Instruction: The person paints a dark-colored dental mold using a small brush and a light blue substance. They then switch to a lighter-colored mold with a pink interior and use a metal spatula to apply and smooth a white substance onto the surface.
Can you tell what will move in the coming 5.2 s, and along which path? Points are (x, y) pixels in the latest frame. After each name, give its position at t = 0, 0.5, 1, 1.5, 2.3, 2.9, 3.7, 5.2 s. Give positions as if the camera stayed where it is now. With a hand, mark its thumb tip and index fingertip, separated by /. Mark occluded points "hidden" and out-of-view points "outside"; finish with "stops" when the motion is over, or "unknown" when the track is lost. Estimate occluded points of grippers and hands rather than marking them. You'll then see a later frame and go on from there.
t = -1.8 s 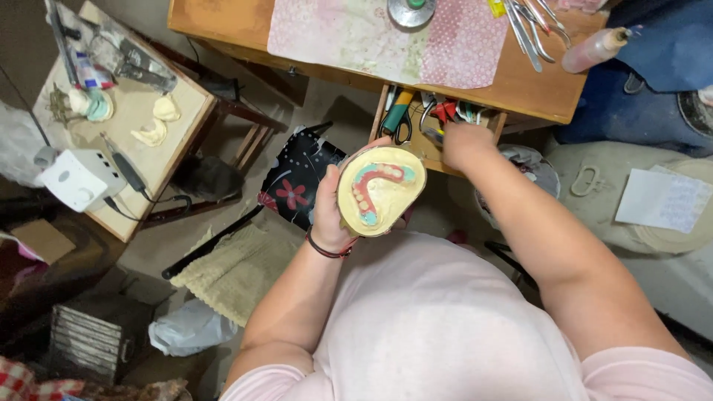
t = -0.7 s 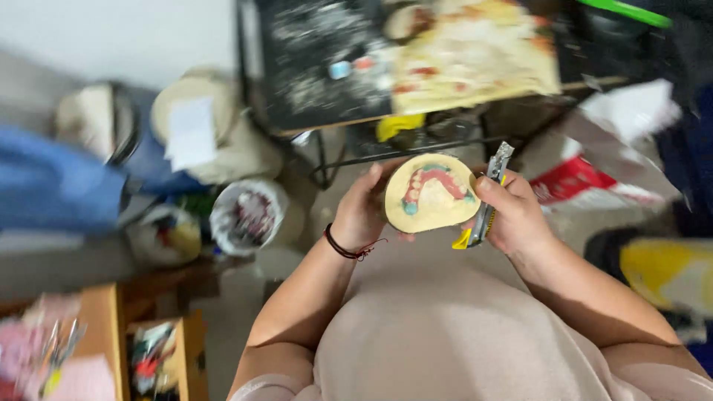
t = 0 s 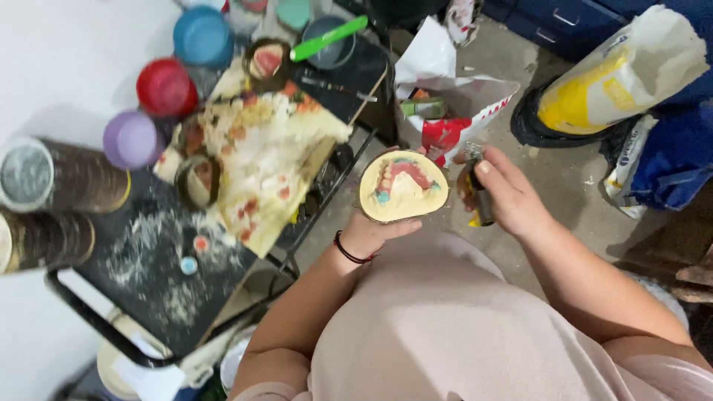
metal dental flask with yellow plaster and pink denture: (403, 186) (414, 103) (505, 19) outside outside (450, 4) (439, 1) outside
yellow and gray utility knife: (477, 185) (486, 107) (563, 4) outside outside (494, 7) outside outside
left hand: (426, 221)/(410, 153) (409, 139)/(394, 55) (527, 60)/outside (527, 33)/outside (484, 14)/outside (462, 28)/outside (461, 24)/outside (472, 13)/outside
right hand: (478, 163)/(458, 164) (448, 144)/(490, 108) (532, 65)/(577, 0) (529, 34)/outside (486, 40)/(522, 5) (476, 37)/(510, 20) (464, 48)/outside (472, 30)/outside

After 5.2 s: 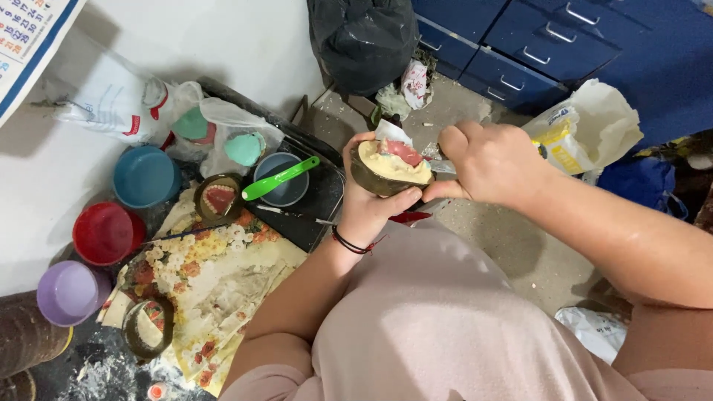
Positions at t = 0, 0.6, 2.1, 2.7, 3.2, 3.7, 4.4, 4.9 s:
metal dental flask with yellow plaster and pink denture: (392, 168) (391, 175) (395, 171) (405, 173) (406, 173) (402, 173) (403, 172) (396, 169)
yellow and gray utility knife: (439, 162) (436, 176) (447, 167) (453, 176) (450, 175) (447, 176) (445, 173) (438, 176)
left hand: (421, 193)/(372, 134) (422, 197)/(372, 148) (426, 198)/(368, 142) (412, 188)/(404, 139) (417, 188)/(404, 139) (418, 183)/(412, 160) (416, 184)/(416, 164) (411, 178)/(405, 159)
right hand: (423, 197)/(461, 153) (428, 197)/(455, 173) (429, 189)/(465, 166) (437, 221)/(462, 168) (439, 212)/(464, 172) (439, 204)/(466, 175) (435, 209)/(465, 168) (433, 196)/(463, 177)

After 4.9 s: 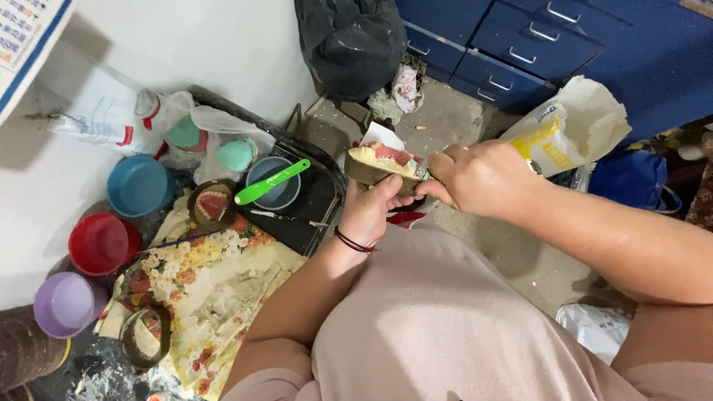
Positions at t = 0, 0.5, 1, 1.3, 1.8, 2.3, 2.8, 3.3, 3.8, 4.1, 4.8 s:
metal dental flask with yellow plaster and pink denture: (384, 168) (388, 163) (381, 162) (393, 162) (399, 172) (407, 175) (394, 179) (397, 176) (395, 178) (394, 183) (391, 184)
yellow and gray utility knife: (424, 173) (428, 168) (445, 142) (437, 140) (437, 184) (451, 140) (432, 156) (423, 158) (422, 160) (419, 162) (413, 161)
left hand: (399, 176)/(394, 158) (410, 175)/(389, 138) (412, 185)/(355, 129) (405, 173)/(389, 147) (418, 189)/(377, 155) (371, 170)/(420, 143) (349, 158)/(400, 150) (360, 159)/(415, 153) (369, 181)/(407, 151) (368, 181)/(408, 153) (371, 185)/(400, 152)
right hand: (420, 192)/(449, 173) (421, 188)/(451, 165) (454, 143)/(464, 138) (423, 147)/(419, 135) (434, 144)/(412, 159) (435, 142)/(427, 118) (444, 155)/(440, 151) (429, 158)/(433, 163) (424, 162)/(432, 167) (424, 163)/(428, 163) (419, 162)/(423, 168)

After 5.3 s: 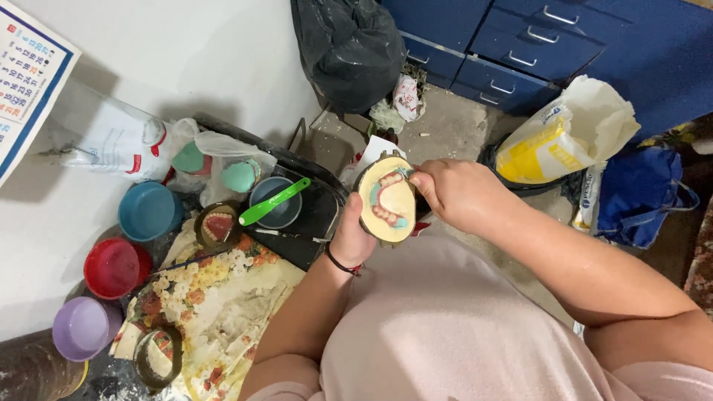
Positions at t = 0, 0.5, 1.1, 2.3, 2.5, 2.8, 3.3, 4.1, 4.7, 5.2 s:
metal dental flask with yellow plaster and pink denture: (387, 199) (381, 198) (389, 205) (378, 193) (382, 193) (389, 194) (395, 195) (370, 189) (383, 171) (385, 167)
yellow and gray utility knife: (408, 174) (417, 175) (413, 181) (446, 151) (436, 173) (435, 174) (431, 177) (431, 180) (423, 175) (418, 168)
left hand: (355, 196)/(394, 172) (341, 182)/(400, 167) (356, 190)/(405, 163) (333, 169)/(396, 159) (343, 169)/(396, 159) (346, 175)/(397, 159) (363, 187)/(401, 166) (316, 198)/(372, 132) (338, 155)/(393, 135) (332, 147)/(405, 135)
right hand: (411, 172)/(423, 182) (423, 170)/(426, 181) (418, 181)/(422, 183) (437, 162)/(441, 147) (443, 167)/(431, 158) (439, 179)/(438, 163) (434, 176)/(438, 170) (428, 183)/(417, 169) (413, 238)/(428, 162) (406, 226)/(439, 155)

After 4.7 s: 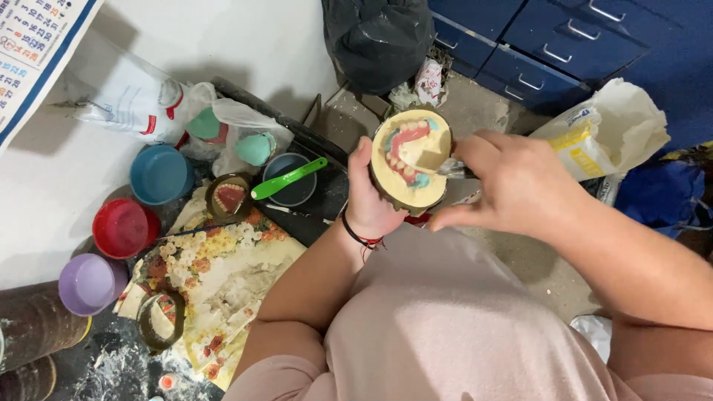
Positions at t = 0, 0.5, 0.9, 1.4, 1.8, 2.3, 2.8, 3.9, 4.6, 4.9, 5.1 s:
left hand: (366, 138)/(426, 122) (361, 128)/(439, 124) (371, 130)/(435, 140) (366, 134)/(421, 157) (370, 138)/(418, 158) (369, 138)/(416, 146) (385, 143)/(426, 142) (394, 144)/(395, 131) (395, 137)/(401, 128) (402, 141)/(385, 127) (405, 143)/(388, 127)
right hand: (435, 233)/(458, 155) (429, 219)/(471, 148) (428, 209)/(472, 153) (424, 200)/(464, 172) (429, 190)/(467, 176) (428, 203)/(471, 163) (430, 217)/(478, 171) (432, 191)/(475, 166) (440, 185)/(478, 170) stops

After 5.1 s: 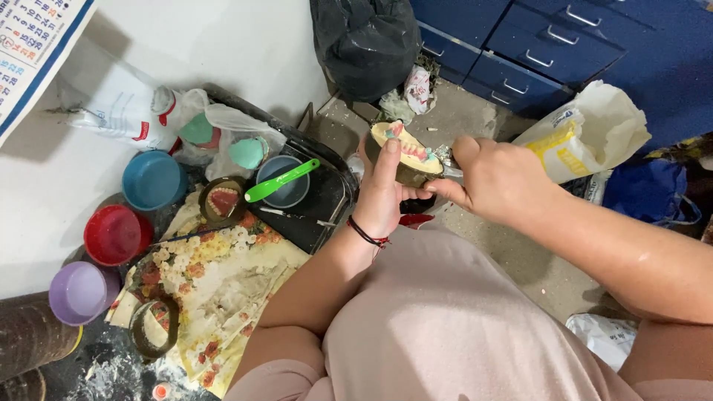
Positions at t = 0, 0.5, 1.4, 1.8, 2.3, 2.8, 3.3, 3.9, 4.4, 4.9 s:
metal dental flask with yellow plaster and pink denture: (403, 154) (410, 159) (422, 166) (420, 165) (415, 156) (413, 164) (409, 152) (394, 162) (393, 172) (387, 175)
yellow and gray utility knife: (448, 163) (448, 172) (455, 177) (449, 174) (449, 164) (440, 177) (451, 151) (451, 173) (433, 189) (423, 188)
left hand: (394, 138)/(377, 127) (396, 139)/(392, 135) (385, 128)/(441, 162) (384, 126)/(444, 161) (376, 124)/(436, 152) (379, 131)/(433, 163) (410, 176)/(390, 101) (371, 187)/(373, 117) (394, 219)/(360, 131) (387, 214)/(354, 138)
right hand: (430, 183)/(469, 166) (437, 185)/(470, 173) (434, 214)/(471, 167) (434, 209)/(475, 172) (434, 194)/(472, 159) (429, 196)/(469, 175) (420, 192)/(454, 157) (465, 173)/(459, 186) (446, 187)/(450, 212) (436, 182)/(438, 211)

